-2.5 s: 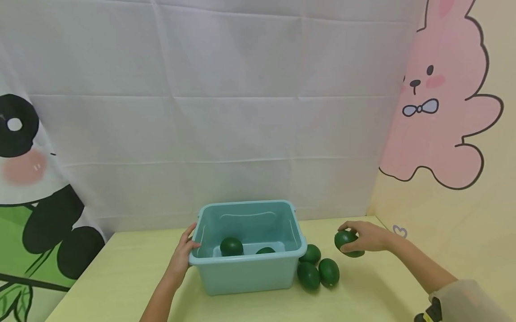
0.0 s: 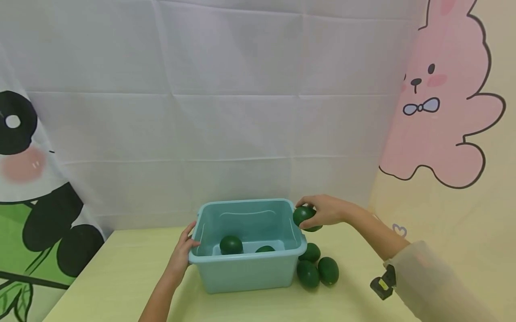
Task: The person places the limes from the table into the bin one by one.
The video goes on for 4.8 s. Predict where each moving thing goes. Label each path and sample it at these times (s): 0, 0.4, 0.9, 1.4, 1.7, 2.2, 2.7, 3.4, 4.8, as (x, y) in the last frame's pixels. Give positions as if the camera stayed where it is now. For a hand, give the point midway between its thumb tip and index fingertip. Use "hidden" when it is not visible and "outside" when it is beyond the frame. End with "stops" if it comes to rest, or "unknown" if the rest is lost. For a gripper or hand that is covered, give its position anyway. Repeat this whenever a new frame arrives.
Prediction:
green lime: (307, 218) (300, 218) (292, 218) (284, 220) (278, 220) (267, 228) (264, 247) stops
right hand: (292, 217) (284, 216) (275, 217) (267, 218) (262, 220) (252, 226) (249, 224) (257, 220) (281, 206)

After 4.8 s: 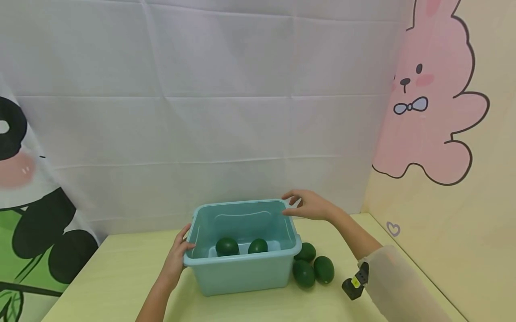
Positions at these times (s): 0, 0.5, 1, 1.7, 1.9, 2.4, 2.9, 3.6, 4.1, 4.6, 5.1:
green lime: (323, 269) (323, 269) (323, 269) (323, 269) (323, 269) (323, 269) (320, 269) (324, 269) (327, 260) (329, 254) (328, 249)
right hand: (275, 206) (285, 212) (295, 224) (305, 243) (307, 246) (309, 255) (310, 263) (310, 264) (313, 257) (314, 250) (314, 244)

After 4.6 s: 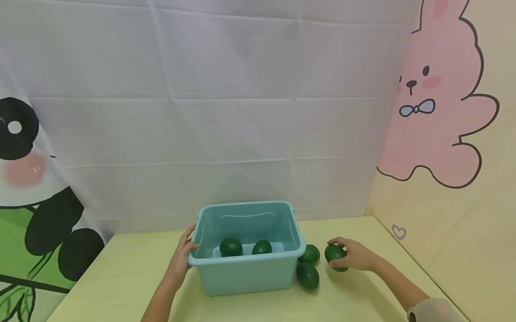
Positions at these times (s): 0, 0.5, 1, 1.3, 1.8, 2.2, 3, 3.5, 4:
green lime: (336, 257) (336, 252) (333, 242) (331, 237) (327, 229) (323, 223) (315, 217) (306, 214) (299, 213)
right hand: (320, 253) (320, 247) (317, 238) (316, 233) (312, 225) (309, 219) (300, 213) (292, 210) (284, 210)

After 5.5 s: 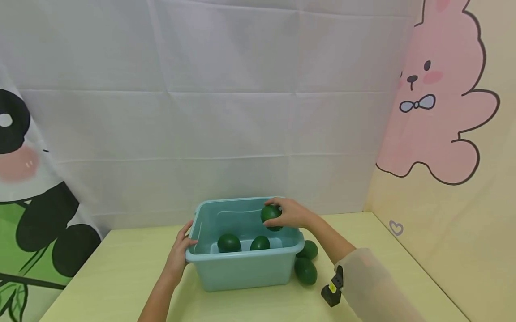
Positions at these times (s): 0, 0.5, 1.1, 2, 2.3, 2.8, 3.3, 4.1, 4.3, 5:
green lime: (272, 217) (266, 221) (275, 244) stops
right hand: (257, 214) (250, 218) (244, 217) (259, 207) (267, 203) (279, 202) (291, 205) (298, 221) (299, 226) (301, 241)

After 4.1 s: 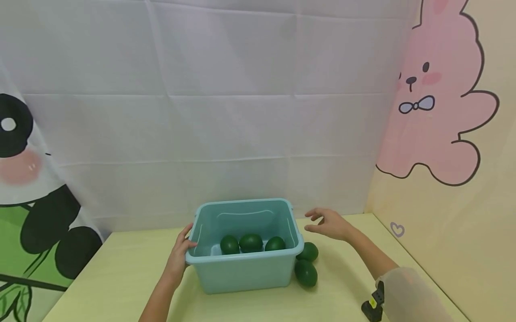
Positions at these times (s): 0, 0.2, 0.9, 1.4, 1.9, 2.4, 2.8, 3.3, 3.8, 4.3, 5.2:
green lime: (308, 252) (308, 252) (308, 252) (308, 252) (308, 252) (308, 251) (310, 250) (315, 245) (319, 233) (321, 225) (322, 213)
right hand: (298, 222) (299, 228) (301, 242) (302, 245) (300, 247) (298, 247) (300, 246) (307, 240) (312, 229) (314, 221) (316, 210)

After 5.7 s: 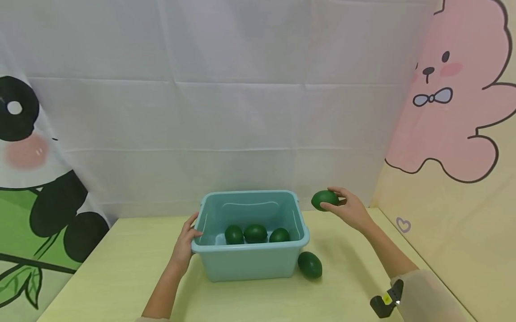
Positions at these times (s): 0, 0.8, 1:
green lime: (325, 200) (314, 194) (311, 192)
right hand: (317, 196) (306, 190) (302, 189)

